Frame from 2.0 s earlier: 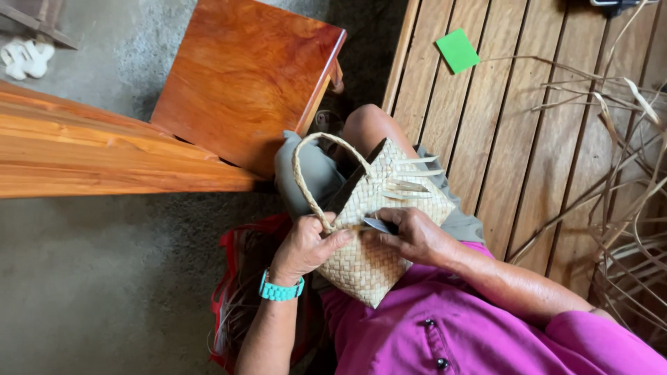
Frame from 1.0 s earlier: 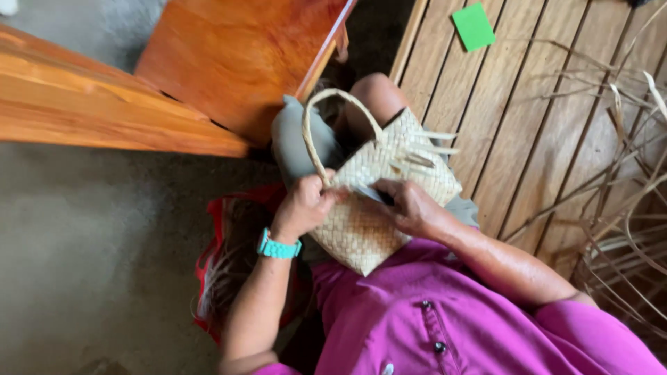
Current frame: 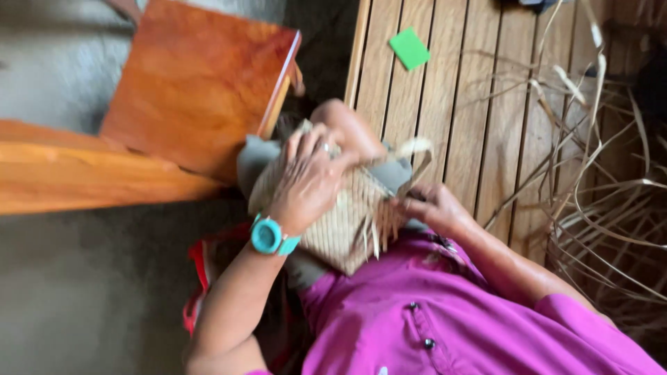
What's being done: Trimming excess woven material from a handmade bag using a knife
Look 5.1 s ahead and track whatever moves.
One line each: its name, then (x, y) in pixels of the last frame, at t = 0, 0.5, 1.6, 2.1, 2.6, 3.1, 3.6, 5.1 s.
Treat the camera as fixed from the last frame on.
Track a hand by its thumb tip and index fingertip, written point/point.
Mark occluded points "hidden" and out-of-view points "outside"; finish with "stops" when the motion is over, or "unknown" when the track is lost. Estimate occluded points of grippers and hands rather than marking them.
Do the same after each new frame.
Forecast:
woven straw bag: (331, 208) (322, 195) (313, 190) (317, 191) (320, 194) (320, 193) (325, 208) (312, 164)
small black-handled knife: (390, 195) (442, 220) (356, 185) (365, 176) (361, 179) (354, 180) (359, 181) (383, 179)
short straw strip offcut: hidden hidden (327, 196) (322, 191) (330, 189) (338, 193) (247, 217) hidden
left hand: (345, 179)/(356, 161) (352, 203)/(321, 197) (338, 205)/(332, 210) (315, 203)/(311, 205) (330, 195)/(323, 193) (330, 194)/(330, 196) (234, 227)/(235, 226) (343, 208)/(338, 207)
right hand: (393, 205)/(393, 206) (438, 222)/(434, 215) (368, 186)/(363, 180) (367, 183)/(364, 174) (366, 184)/(362, 173) (361, 184)/(359, 181) (362, 197)/(362, 172) (392, 194)/(390, 173)

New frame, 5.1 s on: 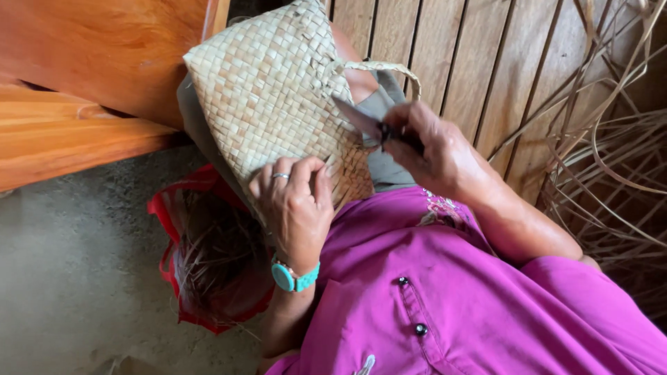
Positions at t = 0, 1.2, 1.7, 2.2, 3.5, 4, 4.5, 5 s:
woven straw bag: (279, 109) (294, 107) (309, 108) (302, 102) (317, 105) (309, 100) (301, 102) (300, 94)
small black-handled knife: (375, 127) (369, 159) (385, 159) (381, 162) (389, 158) (393, 175) (381, 177) (385, 160)
left hand: (325, 167)/(319, 167) (279, 193)/(282, 194) (173, 228)/(151, 221) (360, 179)/(349, 174) (232, 200)/(234, 195) (358, 189)/(352, 182) (358, 180)/(354, 181) (198, 206)/(157, 190)
right hand: (386, 148)/(385, 119) (377, 172)/(374, 151) (397, 171)/(395, 154) (387, 173)/(386, 155) (404, 170)/(400, 158) (401, 188)/(398, 173) (392, 190)/(386, 176) (391, 173)/(385, 155)

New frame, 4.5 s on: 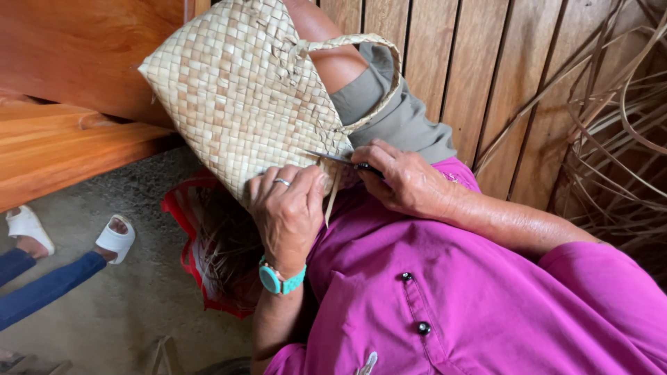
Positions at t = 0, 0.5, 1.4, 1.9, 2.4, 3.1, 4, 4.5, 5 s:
woven straw bag: (248, 102) (245, 94) (221, 112) (216, 106) (208, 105) (200, 106) (178, 89) (190, 98) (188, 102)
small black-handled knife: (349, 162) (348, 145) (334, 164) (319, 157) (306, 159) (300, 164) (294, 137) (306, 147) (300, 154)
short straw strip offcut: hidden hidden hidden hidden hidden hidden (273, 180) (284, 181) (306, 187)
left hand: (322, 172)/(320, 173) (172, 225)/(126, 218) (303, 180)/(300, 179) (304, 167)/(304, 170) (308, 169)/(308, 170) (278, 170)/(280, 171) (270, 175)/(264, 176) (288, 179)/(277, 174) (296, 179)/(300, 171)
right hand: (362, 173)/(353, 161) (357, 157)/(348, 139) (341, 175)/(331, 159) (332, 169)/(315, 153) (323, 170)/(301, 151) (316, 176)/(292, 158) (309, 153)/(287, 122) (321, 162)/(298, 138) (319, 170)/(296, 147)

